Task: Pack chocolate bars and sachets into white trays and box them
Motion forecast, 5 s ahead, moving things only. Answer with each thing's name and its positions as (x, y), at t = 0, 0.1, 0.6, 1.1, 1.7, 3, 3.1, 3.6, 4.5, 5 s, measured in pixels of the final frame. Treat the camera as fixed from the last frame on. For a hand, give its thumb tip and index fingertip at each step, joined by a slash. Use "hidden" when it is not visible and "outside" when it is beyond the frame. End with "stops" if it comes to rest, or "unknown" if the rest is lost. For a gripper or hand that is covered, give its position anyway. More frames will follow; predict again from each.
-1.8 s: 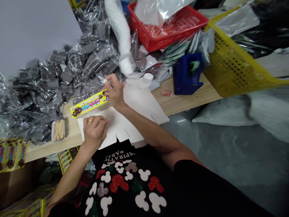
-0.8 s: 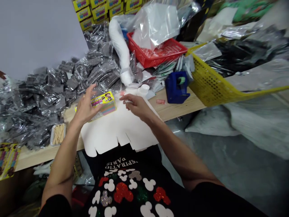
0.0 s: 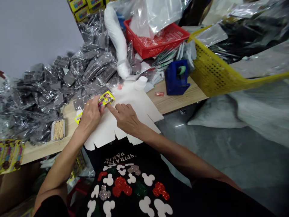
left hand: (102, 107)/(99, 96) (101, 106)/(101, 96) (97, 99)/(93, 88) (94, 97)/(91, 87) (93, 99)/(90, 88) (94, 99)/(90, 90) (95, 99)/(91, 91) (94, 99)/(88, 90) (95, 99)/(89, 92) (86, 97)/(82, 92)
right hand: (116, 112)/(105, 106) (116, 112)/(105, 105) (124, 107)/(113, 104) (116, 94)/(108, 93) (96, 97)/(100, 104) (109, 102)/(97, 101) (108, 103)/(97, 102) (112, 104)/(99, 104) (106, 106)/(95, 101) (102, 106)/(97, 105)

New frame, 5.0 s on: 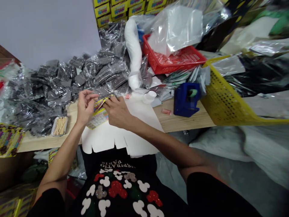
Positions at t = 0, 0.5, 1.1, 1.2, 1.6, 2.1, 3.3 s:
left hand: (95, 100)/(92, 94) (105, 111)/(110, 102) (101, 111)/(97, 99) (99, 111)/(96, 101) (98, 111)/(98, 103) (99, 108)/(98, 102) (99, 115)/(109, 109)
right hand: (109, 111)/(103, 109) (122, 110)/(112, 98) (111, 101)/(104, 94) (106, 102)/(101, 95) (97, 102)/(100, 102) (104, 102)/(106, 105) (109, 112)/(110, 116)

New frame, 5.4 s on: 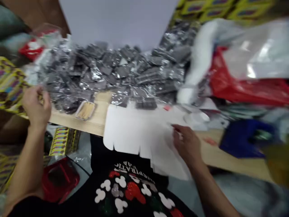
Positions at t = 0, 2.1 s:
white and yellow folding carton: (140, 131) (157, 127)
left hand: (54, 88)/(44, 80) (138, 118)/(142, 117)
right hand: (183, 140)/(177, 137) (169, 125)/(166, 114)

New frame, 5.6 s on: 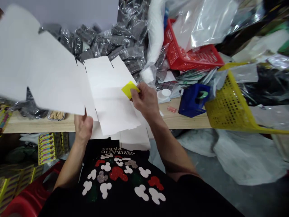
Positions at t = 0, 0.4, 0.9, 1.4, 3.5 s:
white and yellow folding carton: (88, 87) (94, 91) (87, 94) (84, 95) (109, 98)
right hand: (130, 91)/(136, 97) (119, 94)/(126, 100) (103, 112)/(103, 111) (92, 120)/(93, 123) (140, 98)/(149, 82)

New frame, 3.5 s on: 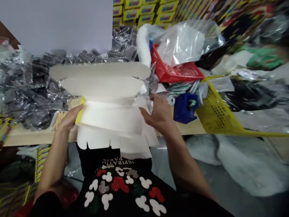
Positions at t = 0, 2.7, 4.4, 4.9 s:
white and yellow folding carton: (108, 108) (101, 109) (107, 115) (107, 114)
left hand: (87, 103)/(89, 107) (90, 123)/(80, 118) unknown
right hand: (136, 108)/(143, 94) (102, 131)/(97, 131) (139, 120)/(127, 117) (176, 110)/(169, 108)

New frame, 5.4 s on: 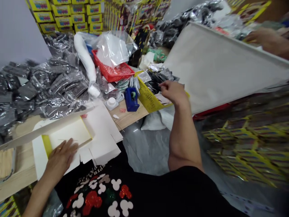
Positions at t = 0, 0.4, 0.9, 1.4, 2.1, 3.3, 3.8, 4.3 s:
white and yellow folding carton: (67, 134) (66, 125) (66, 126) (72, 126) (70, 138) (64, 134) (64, 131) (64, 131)
small white cup: (112, 101) (112, 102) (113, 103) (117, 94) hidden (84, 134) stops
silver foil sachet: hidden hidden hidden hidden hidden hidden (171, 69) (189, 59)
left hand: (73, 153)/(76, 145) (73, 139)/(77, 134) (73, 141)/(77, 136) (77, 143)/(81, 138) (68, 163)/(79, 152) (60, 156)/(60, 149) (65, 151)/(68, 146) (62, 148)/(64, 144)

